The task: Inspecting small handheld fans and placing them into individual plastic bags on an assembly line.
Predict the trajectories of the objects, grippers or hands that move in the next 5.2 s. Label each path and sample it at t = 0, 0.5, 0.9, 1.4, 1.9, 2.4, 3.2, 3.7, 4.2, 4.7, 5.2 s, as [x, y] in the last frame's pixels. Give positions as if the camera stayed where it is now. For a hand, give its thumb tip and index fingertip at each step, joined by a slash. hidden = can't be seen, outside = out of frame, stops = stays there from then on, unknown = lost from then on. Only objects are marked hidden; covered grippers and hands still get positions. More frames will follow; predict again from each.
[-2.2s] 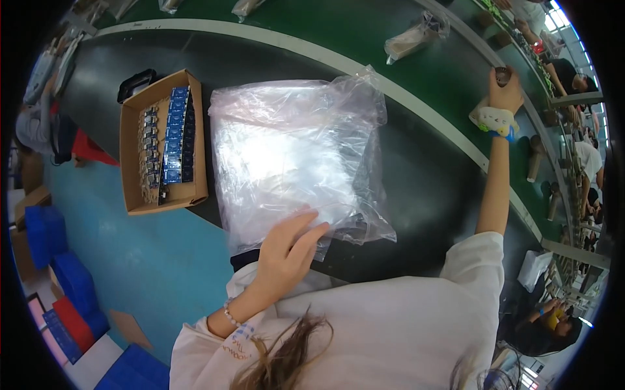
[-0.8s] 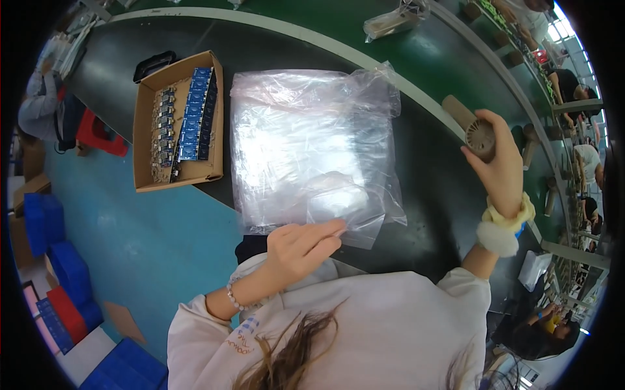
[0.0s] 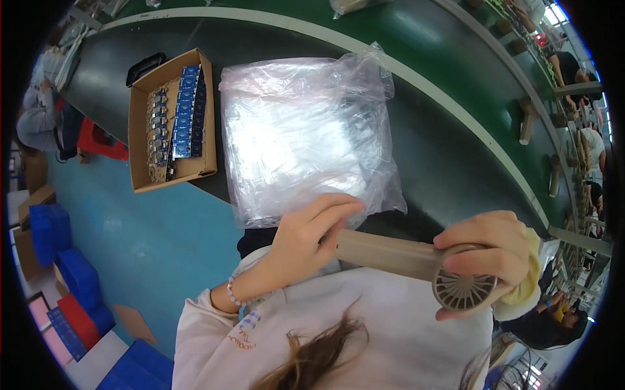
beige handheld fan: [422, 263] [413, 228] [409, 240] [404, 209] [396, 191] [388, 180] [390, 207] [460, 42] [420, 24] stops
beige handheld fan: [527, 120] [527, 120] [527, 120] [527, 120] [527, 120] [527, 120] [527, 120] [504, 74] [491, 56] [484, 46] [489, 39]
small clear plastic bag: [332, 205] [330, 196] [336, 194] [346, 194] [348, 177] [375, 166] [385, 207] [455, 47] [423, 30] stops
stack of clear plastic bags: [307, 139] [307, 139] [307, 139] [307, 139] [307, 139] [307, 139] [307, 139] [316, 125] [309, 128] [308, 134] [304, 133]
left hand: [337, 224]/[357, 201] [346, 228]/[360, 196] [347, 224]/[363, 190] [375, 240]/[395, 194] [375, 252]/[384, 178] [378, 247]/[406, 198] [367, 311]/[392, 278] [338, 230]/[354, 210] [320, 214]/[314, 181] [329, 208]/[334, 179] [335, 210]/[358, 178]
right hand: [433, 318]/[453, 263] [421, 270]/[430, 221] [417, 277]/[428, 228] [416, 212]/[415, 176] [428, 241]/[412, 157] [383, 236]/[399, 163] [392, 266]/[388, 210] [495, 27]/[474, 17] [472, 24]/[467, 25] [473, 47]/[482, 38] [480, 35]/[496, 24]

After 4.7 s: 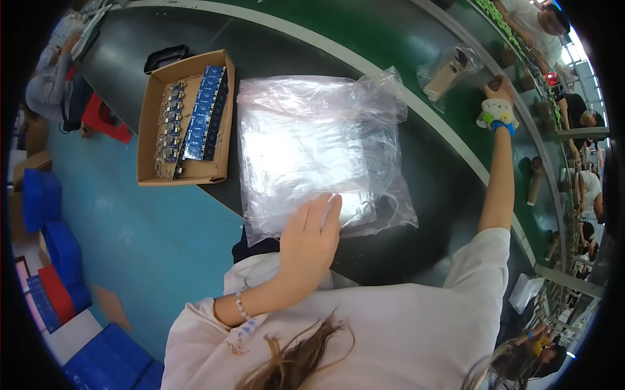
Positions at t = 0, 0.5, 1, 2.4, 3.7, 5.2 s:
beige handheld fan: [495, 85] [503, 82] [488, 92] [464, 118] [453, 256] [404, 185]
small clear plastic bag: hidden hidden [335, 209] [347, 219] [377, 213] [398, 156]
left hand: [330, 229]/[339, 202] [335, 231]/[361, 204] [323, 236]/[333, 219] [334, 234]/[345, 224] [388, 254]/[414, 226] [387, 245]/[395, 220]
right hand: [485, 84]/[495, 77] [495, 77]/[512, 67] [489, 81]/[504, 63] [464, 112]/[476, 101] [446, 324]/[470, 233] [372, 251]/[413, 202]

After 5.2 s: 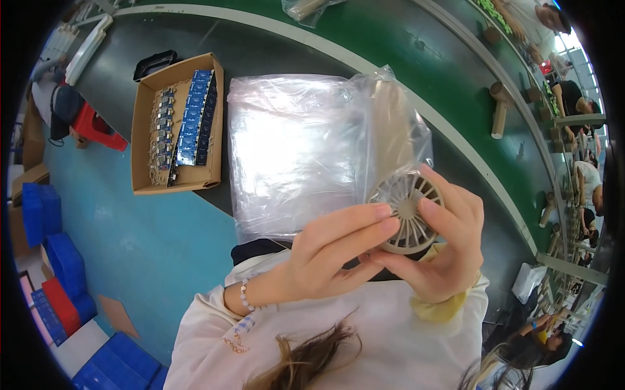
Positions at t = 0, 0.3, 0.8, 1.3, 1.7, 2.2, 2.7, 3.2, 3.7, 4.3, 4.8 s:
beige handheld fan: [402, 180] [405, 159] [374, 150] [379, 154] [377, 163] [374, 162] [360, 174] [483, 94] [467, 56] stops
beige handheld fan: [500, 109] [500, 109] [500, 109] [500, 109] [500, 109] [500, 109] [500, 109] [500, 109] [500, 109] [430, 3] [420, 5]
small clear plastic bag: [395, 151] [401, 150] [372, 153] [380, 164] [380, 153] [377, 166] [345, 171] [475, 92] [467, 53] stops
left hand: [386, 244]/[393, 218] [391, 242]/[407, 220] [383, 235]/[391, 198] [374, 241]/[380, 200] [391, 248]/[376, 201] [408, 269]/[410, 275] [399, 276]/[401, 281] [329, 271]/[342, 261] [346, 245]/[348, 220] [382, 237]/[374, 196] [352, 250]/[360, 220]
right hand: [371, 250]/[411, 199] [375, 226]/[418, 182] [376, 210]/[390, 161] [403, 196]/[411, 177] [370, 250]/[365, 176] [383, 211]/[409, 151] [352, 200]/[373, 145] [523, 84]/[509, 77] [477, 48]/[492, 45] [431, 25]/[450, 11] [439, 34]/[460, 16]

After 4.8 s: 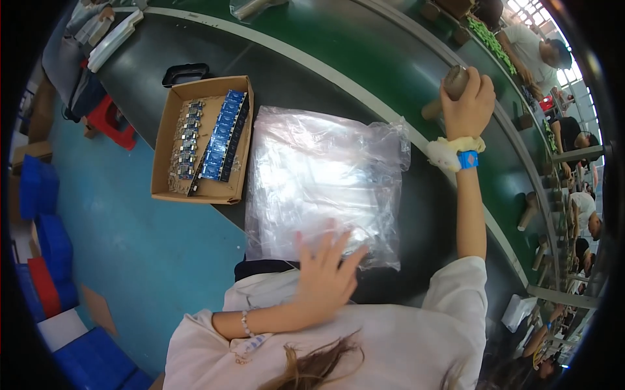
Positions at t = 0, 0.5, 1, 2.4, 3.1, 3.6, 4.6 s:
beige handheld fan: [447, 92] [436, 130] [432, 133] [417, 133] [417, 133] [458, 203] [413, 249]
left hand: [353, 275]/[364, 248] [350, 259]/[335, 214] [359, 283]/[356, 240] [331, 266]/[344, 249] [327, 266]/[339, 257] [328, 262]/[334, 257] [344, 260]/[360, 236]
right hand: [448, 82]/[470, 67] [428, 129]/[435, 100] [418, 147]/[428, 116] [408, 155]/[425, 128] [407, 156]/[425, 129] [473, 231]/[477, 167] [414, 282]/[428, 219]

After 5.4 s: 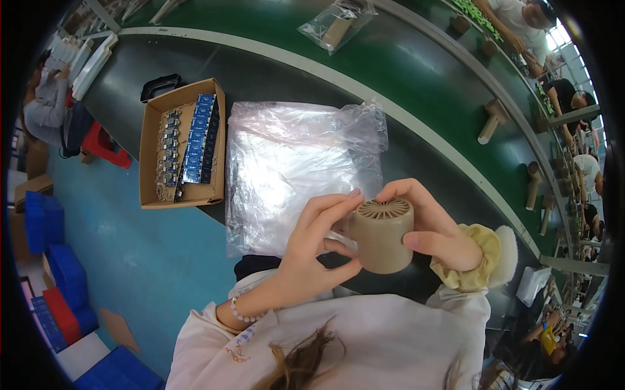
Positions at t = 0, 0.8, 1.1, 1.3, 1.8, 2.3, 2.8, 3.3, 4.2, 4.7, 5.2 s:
beige handheld fan: [371, 231] [382, 232] [383, 222] [382, 219] [419, 151] [419, 69] [405, 59] stops
beige handheld fan: [492, 120] [492, 120] [492, 120] [492, 120] [492, 120] [465, 95] [456, 87] [454, 81] [441, 88] [417, 104] [436, 123]
small clear plastic bag: [327, 216] [351, 214] [361, 212] [370, 210] [415, 161] [419, 71] [406, 62] stops
small clear plastic bag: hidden hidden hidden hidden hidden hidden hidden [316, 225] [327, 233] [325, 235] [331, 234]
stack of clear plastic bags: [303, 175] [303, 175] [303, 175] [303, 175] [303, 175] [316, 175] [305, 169] stops
left hand: [361, 260]/[365, 197] [373, 275]/[388, 222] [376, 273]/[394, 231] [358, 251]/[383, 208] [335, 233]/[352, 204] [324, 257]/[338, 242] [317, 236]/[315, 204] [321, 250]/[328, 240] [327, 261]/[333, 250] [320, 262]/[320, 263] [338, 249]/[341, 226]
right hand: [399, 238]/[381, 194] [390, 263]/[391, 210] [370, 259]/[393, 201] [370, 265]/[388, 160] [447, 161]/[436, 100] [443, 49]/[442, 50] [450, 71]/[464, 62] [453, 70]/[470, 54] [443, 89]/[464, 68] [419, 123]/[422, 84] [454, 130]/[467, 101]

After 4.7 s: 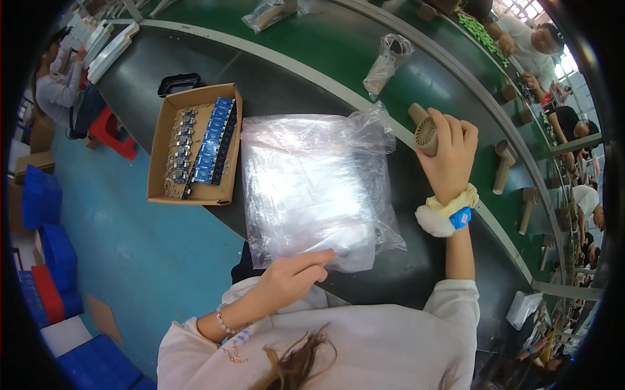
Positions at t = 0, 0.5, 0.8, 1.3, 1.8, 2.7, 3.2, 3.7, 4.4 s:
beige handheld fan: [425, 130] [442, 150] [452, 238] [404, 226] [397, 217] [392, 236] [449, 156] [420, 83] [420, 83]
beige handheld fan: [503, 166] [503, 166] [503, 166] [503, 166] [503, 166] [503, 166] hidden hidden [453, 95]
small clear plastic bag: [327, 246] [335, 245] [338, 232] [342, 223] [358, 210] [381, 230] [451, 156] [416, 86] [416, 86]
left hand: [319, 271]/[320, 272] [339, 260]/[344, 238] [363, 254]/[363, 210] [383, 255]/[390, 215] [388, 279]/[399, 235] [386, 284]/[390, 226] [374, 276]/[389, 240] [351, 256]/[349, 223] [348, 263]/[346, 225]
right hand: [424, 147]/[431, 110] [457, 156]/[472, 130] [475, 277]/[474, 201] [413, 251]/[410, 198] [415, 277]/[407, 215] [375, 289]/[387, 183] [484, 138]/[465, 114] [459, 80]/[461, 73] [448, 97]/[459, 80]

